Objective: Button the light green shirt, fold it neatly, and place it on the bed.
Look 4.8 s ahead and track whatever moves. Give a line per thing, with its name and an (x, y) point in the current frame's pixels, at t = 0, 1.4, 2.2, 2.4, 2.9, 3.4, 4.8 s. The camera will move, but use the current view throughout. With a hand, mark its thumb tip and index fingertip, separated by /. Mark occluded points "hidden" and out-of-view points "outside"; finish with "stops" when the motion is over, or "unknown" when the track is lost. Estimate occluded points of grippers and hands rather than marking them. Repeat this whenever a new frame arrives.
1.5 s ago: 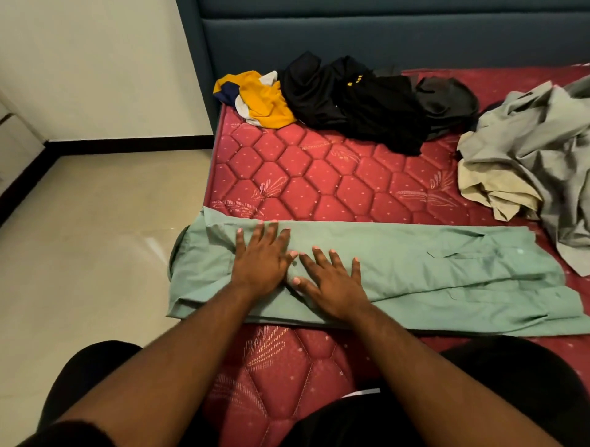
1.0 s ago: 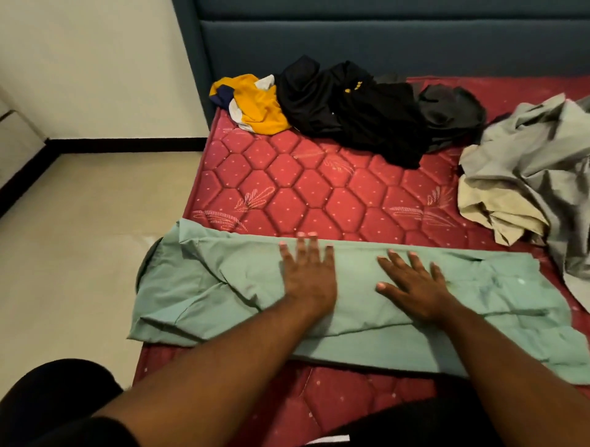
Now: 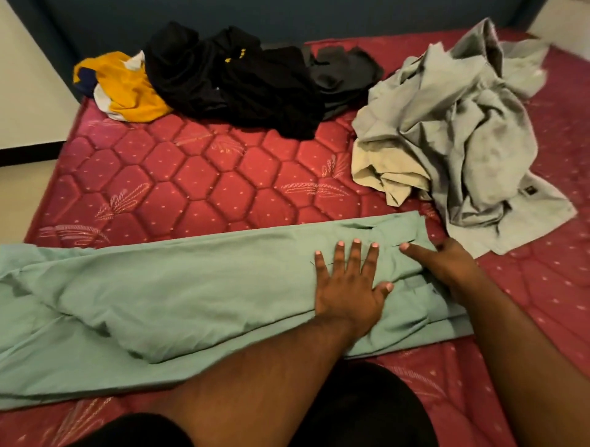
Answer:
light green shirt: (226, 300) (172, 305) (171, 309) (175, 310) (206, 284) (155, 287) (149, 295)
left hand: (388, 279)/(373, 242) (300, 242)/(269, 222) (319, 271)/(302, 241) (313, 269)/(286, 232) (336, 287)/(341, 249) (243, 268)/(256, 266) (64, 292)/(63, 278)
right hand: (398, 246)/(409, 250) (361, 269)/(361, 261) (358, 270)/(363, 259) (347, 261)/(358, 253) (392, 232)/(393, 232) (262, 268)/(252, 242) (162, 317)/(196, 268)

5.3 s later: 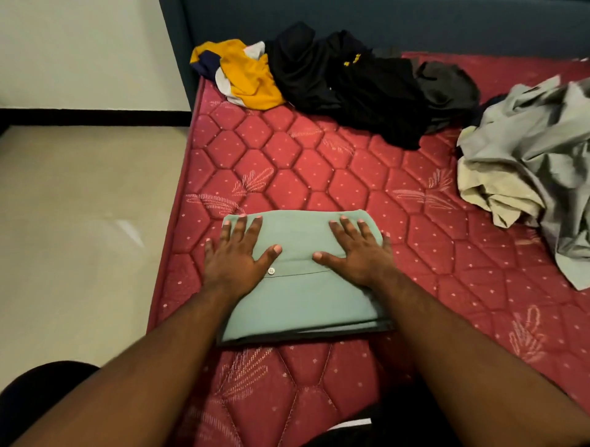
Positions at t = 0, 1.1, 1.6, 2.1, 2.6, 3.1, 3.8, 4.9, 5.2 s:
light green shirt: (302, 277) (330, 283) (334, 292) (334, 293) (332, 292) (340, 294) (310, 280) (322, 225) (306, 264)
left hand: (276, 247)/(257, 217) (378, 209)/(364, 207) (392, 227)/(374, 211) (378, 212)/(377, 207) (385, 225)/(378, 216) (410, 222)/(393, 202) (251, 248)/(238, 220) (227, 201)/(234, 190) (211, 250)/(230, 245)
right hand: (317, 253)/(333, 221) (398, 329)/(417, 325) (398, 346)/(414, 342) (404, 354)/(413, 353) (397, 313)/(409, 307) (406, 345)/(416, 333) (362, 266)/(383, 236) (401, 259)/(384, 238) (383, 274)/(380, 261)

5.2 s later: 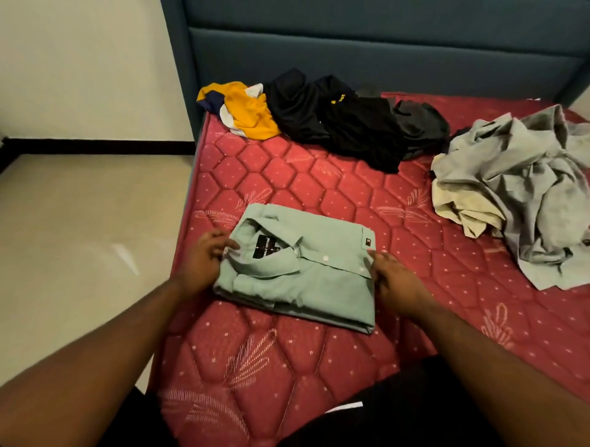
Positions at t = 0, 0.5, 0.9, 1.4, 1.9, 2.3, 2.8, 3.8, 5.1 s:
light green shirt: (302, 267) (300, 265) (300, 267) (301, 262) (299, 261) (290, 278) (281, 276) (269, 289) (273, 288)
left hand: (218, 256)/(236, 251) (253, 291)/(235, 291) (251, 283)/(242, 286) (252, 288)/(243, 278) (217, 278)/(215, 271) (218, 271)/(216, 285) (206, 271)/(211, 279) (223, 234)/(225, 238) (229, 230)/(216, 242)
right hand: (369, 275)/(367, 265) (300, 320)/(300, 287) (300, 324)/(295, 283) (299, 303)/(310, 264) (299, 300)/(306, 264) (248, 219)/(232, 218) (222, 242)/(222, 247) (314, 282)/(326, 290) (314, 232)/(321, 234)

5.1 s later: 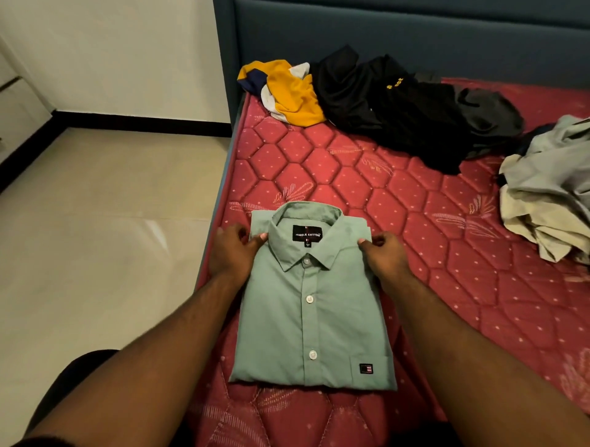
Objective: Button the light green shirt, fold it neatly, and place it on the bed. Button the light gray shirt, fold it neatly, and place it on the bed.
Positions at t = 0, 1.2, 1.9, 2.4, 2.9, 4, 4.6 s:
light green shirt: (311, 300) (286, 170) (283, 161) (284, 173) (294, 170) stops
light gray shirt: (556, 164) (556, 164) (556, 164) (556, 164) (556, 164) outside (543, 291)
left hand: (267, 229)/(252, 240) (264, 154)/(254, 138) (278, 169)/(274, 153) (271, 161)/(252, 144) (332, 173)/(334, 150) (565, 217)/(571, 211) (356, 268)/(377, 267)
right hand: (360, 238)/(368, 241) (317, 161)/(329, 141) (284, 169)/(281, 155) (283, 166)/(302, 152) (340, 181)/(358, 165) outside (350, 368)/(368, 322)

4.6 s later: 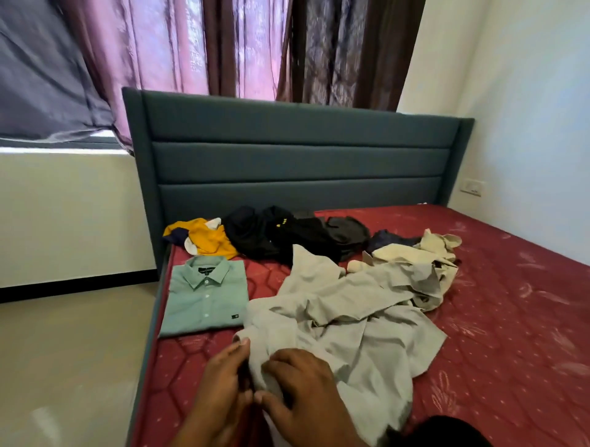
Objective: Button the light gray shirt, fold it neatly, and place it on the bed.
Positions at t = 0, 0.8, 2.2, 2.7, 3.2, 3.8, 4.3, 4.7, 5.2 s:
light gray shirt: (350, 327) (328, 249) (302, 134) hidden hidden (249, 415) stops
left hand: (252, 344)/(265, 340) (254, 70)/(220, 65) outside unknown
right hand: (253, 403)/(259, 372) (295, 116)/(306, 122) outside unknown

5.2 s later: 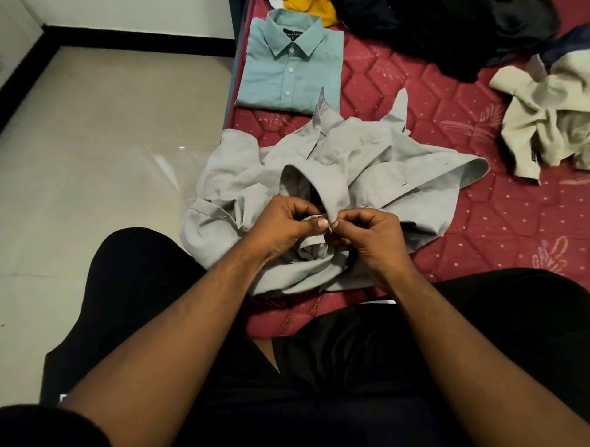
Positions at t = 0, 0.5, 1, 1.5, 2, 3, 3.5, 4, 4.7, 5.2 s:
light gray shirt: (323, 201) (327, 200) (328, 198) (330, 197) (328, 197) (334, 195) (338, 203) (371, 169) (463, 137) (405, 158)
left hand: (327, 223)/(325, 224) (329, 213)/(329, 214) (333, 209)/(331, 212) (338, 207)/(335, 214) (334, 200)/(338, 220) (356, 193)/(354, 213) (362, 167)/(342, 183) outside (221, 111)/(222, 121) (297, 209)/(293, 195)
right hand: (332, 226)/(332, 225) (326, 221)/(333, 218) (337, 211)/(337, 216) (342, 215)/(343, 212) (342, 220)/(342, 215) (366, 201)/(357, 196) (371, 184)/(376, 191) (313, 150)/(339, 153) (417, 78)/(424, 87) (379, 238)/(385, 228)

